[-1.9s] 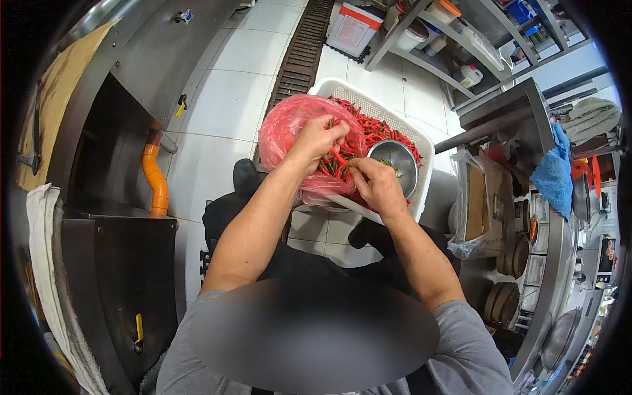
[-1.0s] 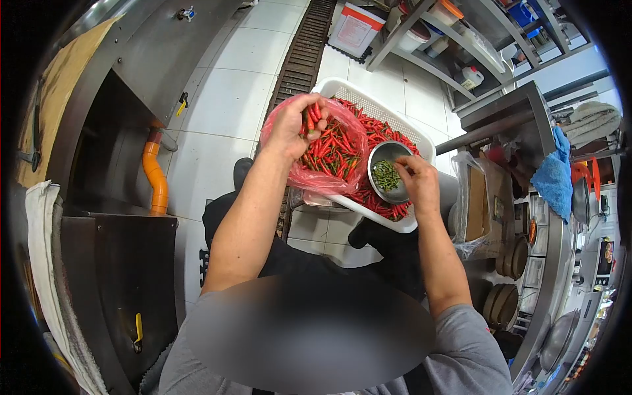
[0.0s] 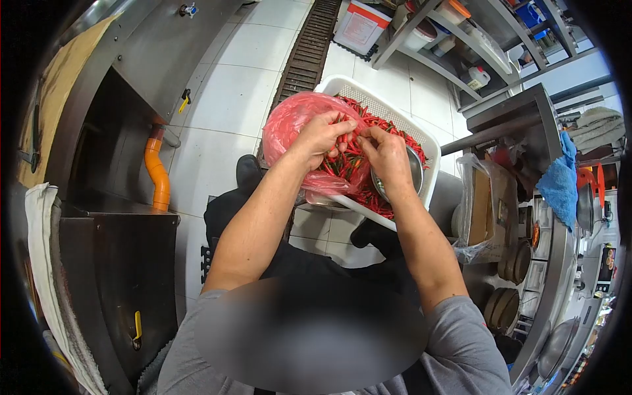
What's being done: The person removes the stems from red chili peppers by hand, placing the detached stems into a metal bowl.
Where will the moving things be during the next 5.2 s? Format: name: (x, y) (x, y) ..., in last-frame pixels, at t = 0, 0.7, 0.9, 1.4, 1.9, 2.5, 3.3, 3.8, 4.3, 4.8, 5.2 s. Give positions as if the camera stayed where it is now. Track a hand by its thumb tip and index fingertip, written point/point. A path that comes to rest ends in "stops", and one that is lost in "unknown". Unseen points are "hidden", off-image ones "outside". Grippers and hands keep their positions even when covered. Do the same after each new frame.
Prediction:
bunch of red chili peppers: (341, 136) (323, 124) (326, 129) (322, 127) (342, 142) (320, 119) (346, 144) (348, 144) (344, 135) (345, 132) (347, 138)
dark green chili pepper: hidden hidden hidden hidden hidden hidden (363, 119) (363, 120) (374, 116) (361, 142) (367, 149)
left hand: (354, 122)/(352, 126) (331, 105)/(334, 111) (335, 108)/(335, 110) (334, 107)/(334, 109) (354, 126)/(359, 126) (331, 104)/(335, 101) (360, 128)/(361, 127) (363, 131)/(361, 132) (360, 129)/(356, 131) (360, 142)/(357, 138) (363, 144)/(362, 139)
right hand: (361, 140)/(365, 134) (400, 167)/(403, 164) (375, 145)/(377, 141) (351, 133)/(353, 125) (362, 126)/(365, 129) (337, 150)/(342, 146) (377, 143)/(373, 139) (367, 144)/(362, 142) (386, 130)/(383, 127) (368, 147)/(368, 143) (374, 153)/(370, 152)

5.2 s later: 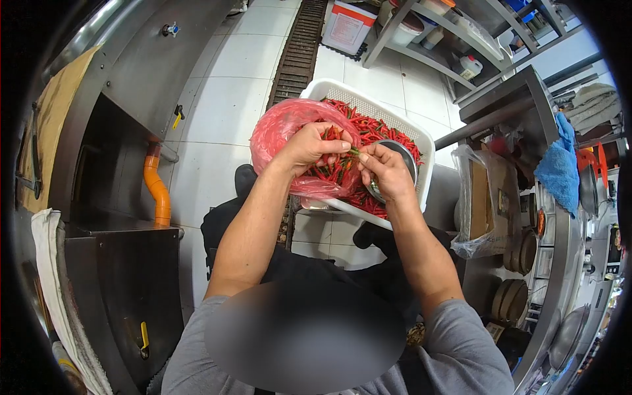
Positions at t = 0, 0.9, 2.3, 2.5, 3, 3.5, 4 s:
dark green chili pepper: (353, 151) (372, 94) (379, 109) hidden hidden hidden hidden
left hand: (348, 146)/(346, 141) (374, 95)/(368, 92) (366, 117)/(372, 110) (348, 121)/(345, 117) (329, 153)/(322, 144) (406, 170)/(405, 165) (378, 134)/(380, 133)
right hand: (361, 154)/(357, 153) (420, 168)/(414, 167) (413, 177)/(413, 174) (419, 175)/(418, 165) (414, 179)/(413, 169) (405, 187)/(398, 182) (406, 186)/(405, 179)

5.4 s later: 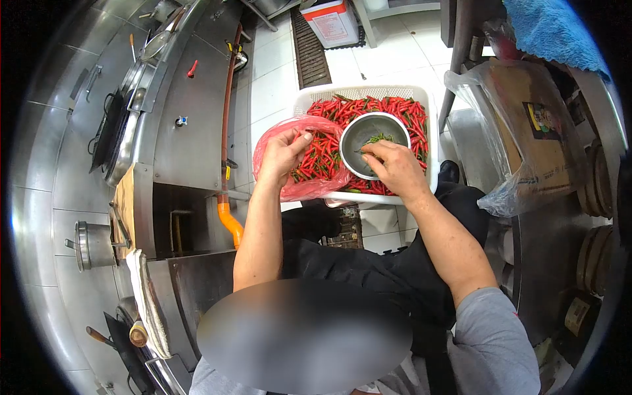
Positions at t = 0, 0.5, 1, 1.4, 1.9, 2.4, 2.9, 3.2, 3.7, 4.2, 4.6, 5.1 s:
bunch of red chili peppers: (299, 136) (319, 144) (348, 163) (345, 156) (337, 166) (341, 167) (350, 162) (348, 156) (320, 149) (251, 140) (241, 147) (242, 140)
curved red chili pepper: hidden (369, 132) (366, 147) (356, 144) (359, 146) (357, 148) (338, 190) (359, 147) hidden hidden hidden hidden
left hand: (310, 135)/(310, 139) (320, 119)/(326, 122) (363, 167)/(358, 150) (362, 159)/(355, 145) (347, 144)/(350, 142) (351, 145)/(355, 139) (354, 150)/(357, 149) (359, 154)/(359, 142) (313, 132)/(320, 128) (244, 126)/(251, 124) (236, 132)/(240, 134) (244, 131)/(248, 132)
right hand: (367, 157)/(367, 149) (372, 151)/(370, 155) (370, 150)/(367, 142) (369, 156)/(368, 154) (371, 157)/(368, 156) (373, 157)/(370, 155) (354, 180)/(348, 175) (374, 160)/(372, 159) (376, 156)/(372, 147) (310, 142)/(308, 135) (305, 131)/(307, 131) (314, 135)/(315, 132)

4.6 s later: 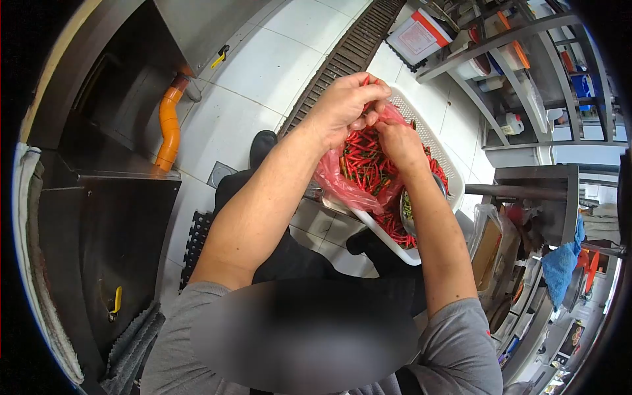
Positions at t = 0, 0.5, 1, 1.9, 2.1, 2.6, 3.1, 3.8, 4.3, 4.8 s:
bunch of red chili peppers: (367, 105) (373, 97) (377, 111) (407, 161) (408, 168) (402, 173) (396, 186) (405, 176) stops
red chili pepper: hidden hidden (404, 175) (418, 179) (420, 181) (424, 178) (389, 211) (426, 182) (426, 187) (419, 188)
left hand: (388, 90)/(386, 94) (393, 98)/(390, 102) (396, 112)/(392, 115) (425, 169)/(422, 165) (426, 181)/(423, 176) (420, 164)/(420, 165) (416, 183)/(414, 185) (423, 182)/(419, 179) (421, 166)/(423, 169) (422, 177)/(418, 178)
right hand: (384, 132)/(379, 130) (389, 145)/(389, 142) (416, 173)/(412, 173) (421, 189)/(414, 185) (412, 194)/(404, 196) (427, 191)/(417, 190) (400, 215)/(399, 204) (420, 195)/(410, 202) (422, 198)/(409, 200) (417, 199)/(408, 206)

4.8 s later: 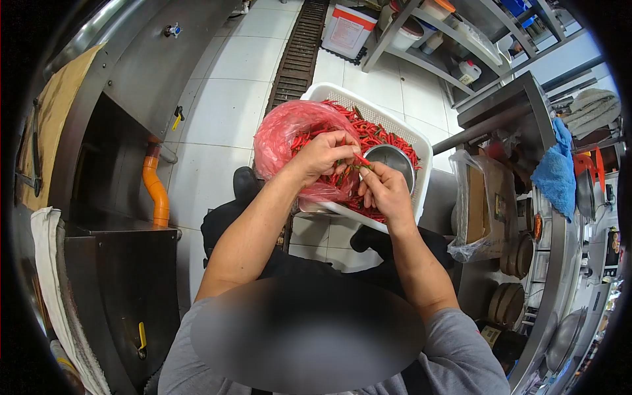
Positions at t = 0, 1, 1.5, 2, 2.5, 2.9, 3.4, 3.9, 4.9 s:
bunch of red chili peppers: (342, 158) (347, 153) (347, 158) (313, 124) (307, 127) (304, 125) (303, 127) (339, 147) (341, 157)
red chili pepper: (361, 160) (361, 166) (355, 173) hidden hidden hidden hidden hidden hidden
left hand: (358, 149)/(357, 151) (363, 160)/(361, 157) (362, 159)/(360, 156) (314, 112)/(319, 109) (315, 110)/(317, 107) (311, 108)/(313, 106) (312, 111)/(312, 107) (356, 141)/(351, 144) (358, 148)/(355, 153)
right hand: (363, 170)/(359, 180) (361, 177)/(359, 189) (354, 186)/(357, 186) (402, 182)/(402, 171) (383, 163)/(389, 161) (379, 163)/(385, 157) (354, 159)/(355, 155) (362, 161)/(358, 159) (359, 178)/(357, 170)

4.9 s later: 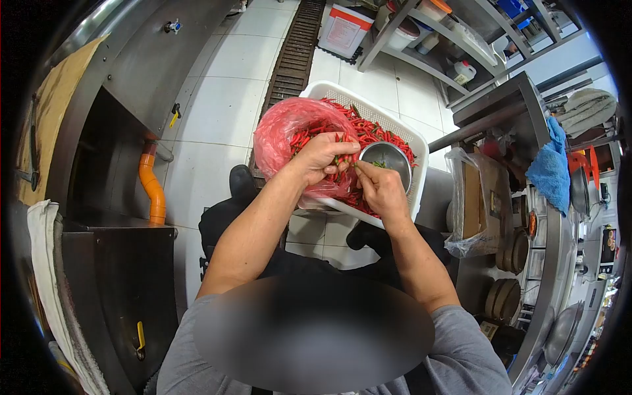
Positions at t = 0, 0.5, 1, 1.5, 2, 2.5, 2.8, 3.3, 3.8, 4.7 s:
bunch of red chili peppers: (341, 153) (342, 173) (341, 145) (335, 152) (307, 119) (306, 119) (305, 120) (329, 136) (333, 147) (337, 149)
red chili pepper: hidden hidden hidden hidden hidden hidden (324, 141) (348, 135) hidden hidden
left hand: (357, 144)/(355, 149) (358, 174)/(353, 172) (358, 144)/(352, 147) (353, 151)/(349, 153) (315, 108)/(316, 109) (316, 107)/(317, 108) (313, 107)/(315, 108) (343, 129)/(343, 131) (342, 131)/(342, 139) (349, 137)/(343, 146)
right hand: (359, 174)/(356, 165) (360, 197)/(356, 191) (361, 167)/(353, 164) (358, 185)/(354, 178) (360, 158)/(360, 149) (316, 169)/(320, 162) (338, 148)/(341, 143) (355, 145)/(355, 147) (348, 158)/(347, 150) (351, 162)/(349, 160)

